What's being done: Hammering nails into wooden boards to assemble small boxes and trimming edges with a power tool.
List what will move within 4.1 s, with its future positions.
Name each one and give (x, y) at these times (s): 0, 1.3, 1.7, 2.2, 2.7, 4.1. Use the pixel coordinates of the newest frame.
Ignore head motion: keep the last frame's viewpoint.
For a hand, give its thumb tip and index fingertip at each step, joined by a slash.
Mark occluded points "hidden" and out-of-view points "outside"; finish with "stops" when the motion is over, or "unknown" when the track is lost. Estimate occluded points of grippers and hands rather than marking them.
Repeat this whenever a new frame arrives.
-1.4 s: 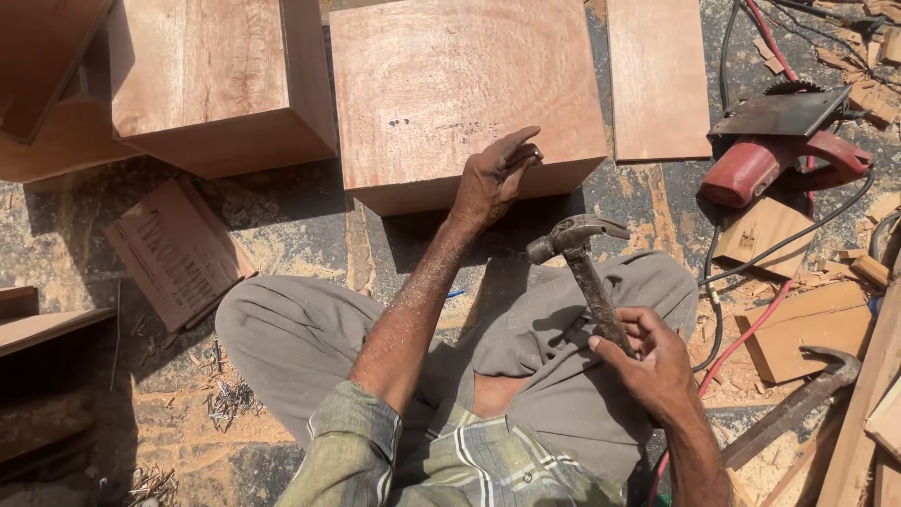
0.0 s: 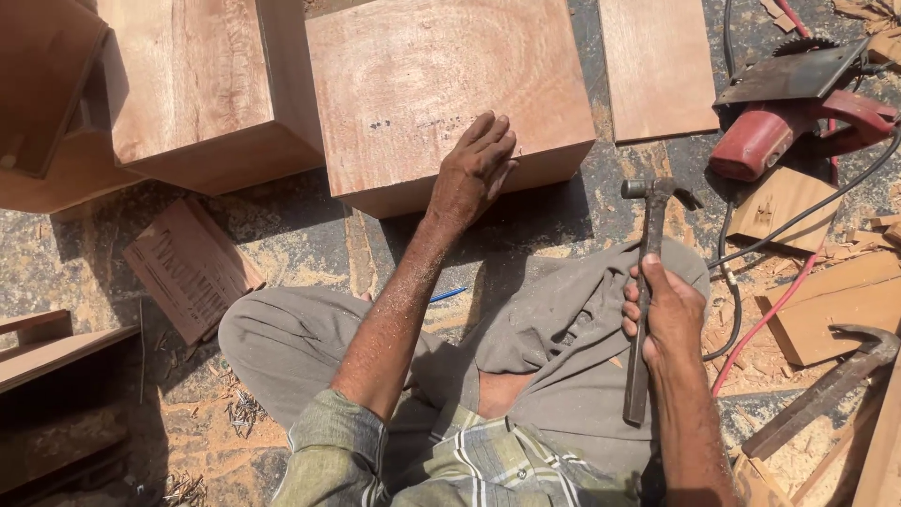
claw hammer with dark handle: (649, 261) (678, 133) (578, 144) (570, 155) (584, 289) hidden
left hand: (514, 165)/(511, 137) (503, 164)/(500, 137) (505, 163)/(496, 148) (506, 165)/(496, 151) (387, 195)/(381, 176) (273, 416)/(268, 410)
right hand: (650, 254)/(634, 269) (659, 214)/(689, 184) (580, 191)/(603, 170) (567, 199)/(587, 174) (581, 298)/(581, 298) unknown

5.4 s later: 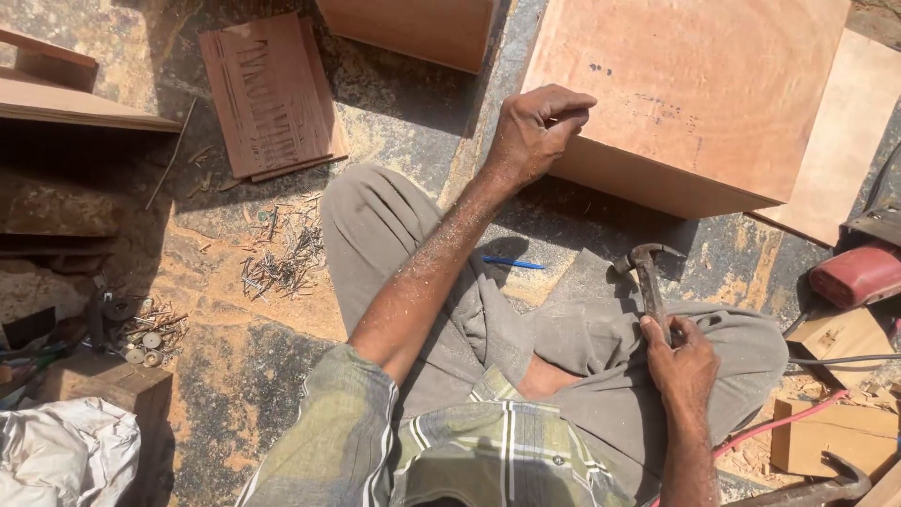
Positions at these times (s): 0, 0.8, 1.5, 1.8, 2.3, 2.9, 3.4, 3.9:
claw hammer with dark handle: (653, 303) (753, 144) (670, 165) (666, 172) (681, 150) (650, 312) (789, 303) (789, 303)
plywood box with ink marks: (676, 99) (676, 99) (676, 99) (676, 99) (676, 99) (687, 81) (797, 54) hidden
small steel nail: (580, 117) (609, 134) (602, 131) hidden hidden hidden hidden hidden
left hand: (582, 116)/(589, 102) (600, 135)/(614, 112) (590, 144)/(608, 111) (589, 137)/(605, 109) (581, 131)/(603, 99) (547, 71)/(541, 28) (588, 12)/outside unknown
right hand: (645, 322)/(671, 322) (703, 200)/(723, 193) (652, 203)/(664, 201) (657, 210)/(680, 202) (648, 192)/(669, 185) (611, 297)/(624, 303) (738, 178)/(787, 178) (734, 189)/(736, 188)

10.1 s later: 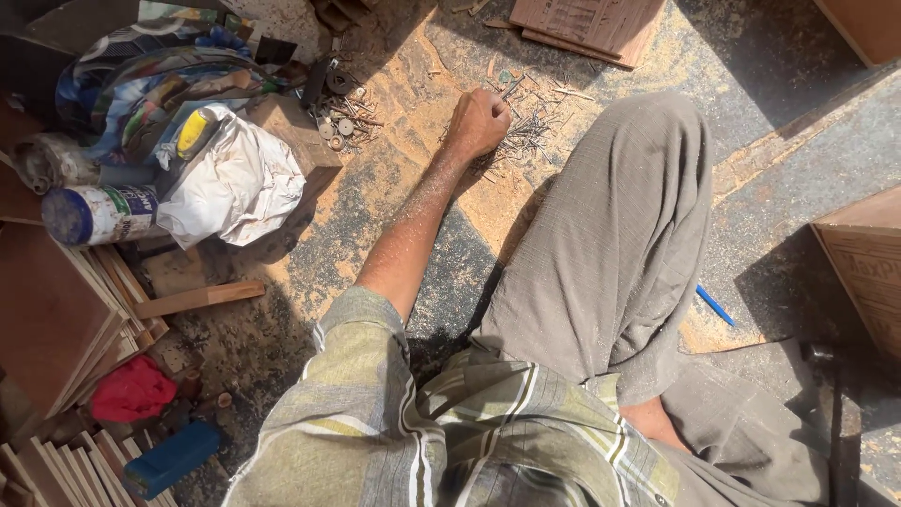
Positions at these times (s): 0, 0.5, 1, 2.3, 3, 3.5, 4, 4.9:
claw hammer with dark handle: (842, 430) (842, 430) (842, 430) outside outside outside outside outside
small steel nail: hidden hidden (621, 96) outside outside hidden hidden hidden
left hand: (497, 113)/(498, 123) (496, 116)/(492, 116) (645, 118)/(655, 95) outside outside outside outside outside

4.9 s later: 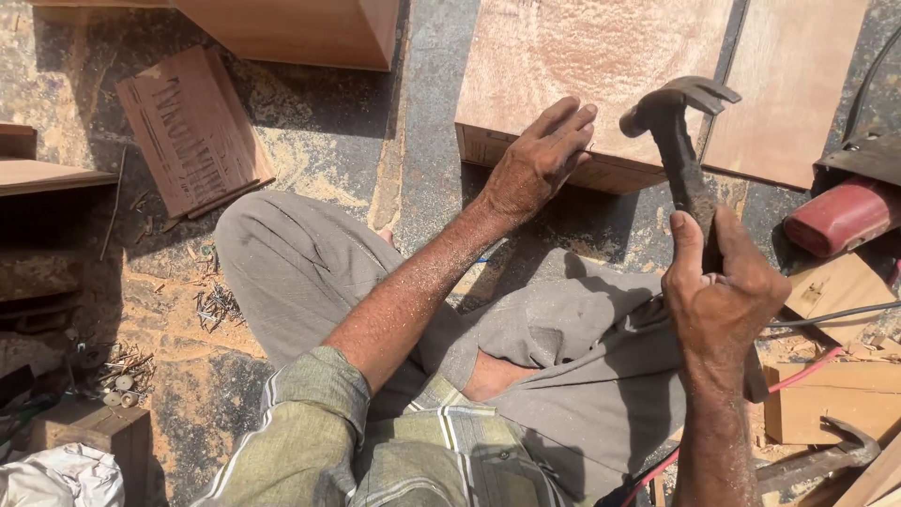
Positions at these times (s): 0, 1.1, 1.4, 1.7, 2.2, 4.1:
claw hammer with dark handle: (686, 180) (674, 297) (662, 387) (716, 431) stops
plywood box with ink marks: (591, 77) (591, 77) (566, 71) (579, 28) (567, 95) (538, 85)
left hand: (585, 152)/(590, 123) (562, 152)/(565, 140) (515, 34)/outside (521, 35)/outside (605, 35)/outside (235, 310)/(237, 301)
right hand: (688, 205)/(712, 199) (678, 327)/(673, 342) (689, 362)/(731, 361) (657, 152)/(698, 141) (453, 275)/(493, 238) unknown

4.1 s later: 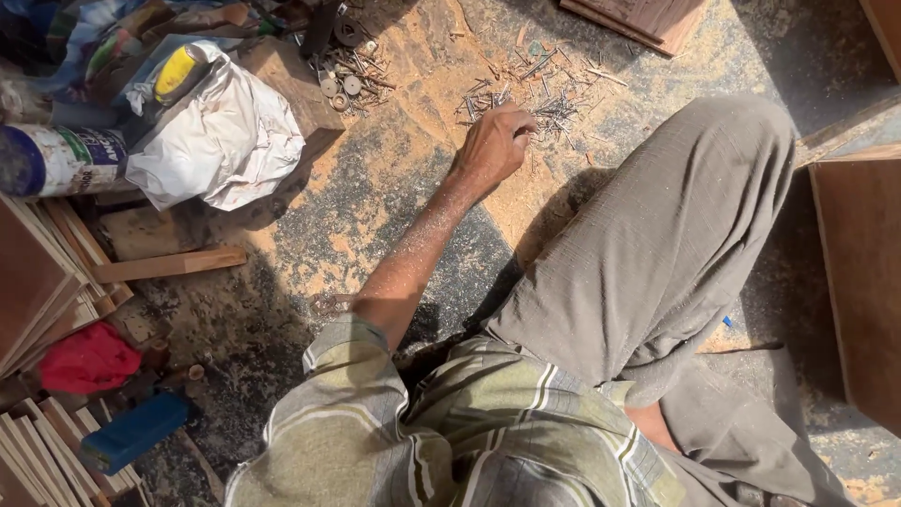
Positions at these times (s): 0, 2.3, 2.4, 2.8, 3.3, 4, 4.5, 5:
small steel nail: hidden (591, 122) (675, 137) (848, 265) outside outside hidden hidden
left hand: (522, 137)/(530, 133) (590, 128)/(595, 104) (678, 139)/(688, 118) outside outside outside outside outside

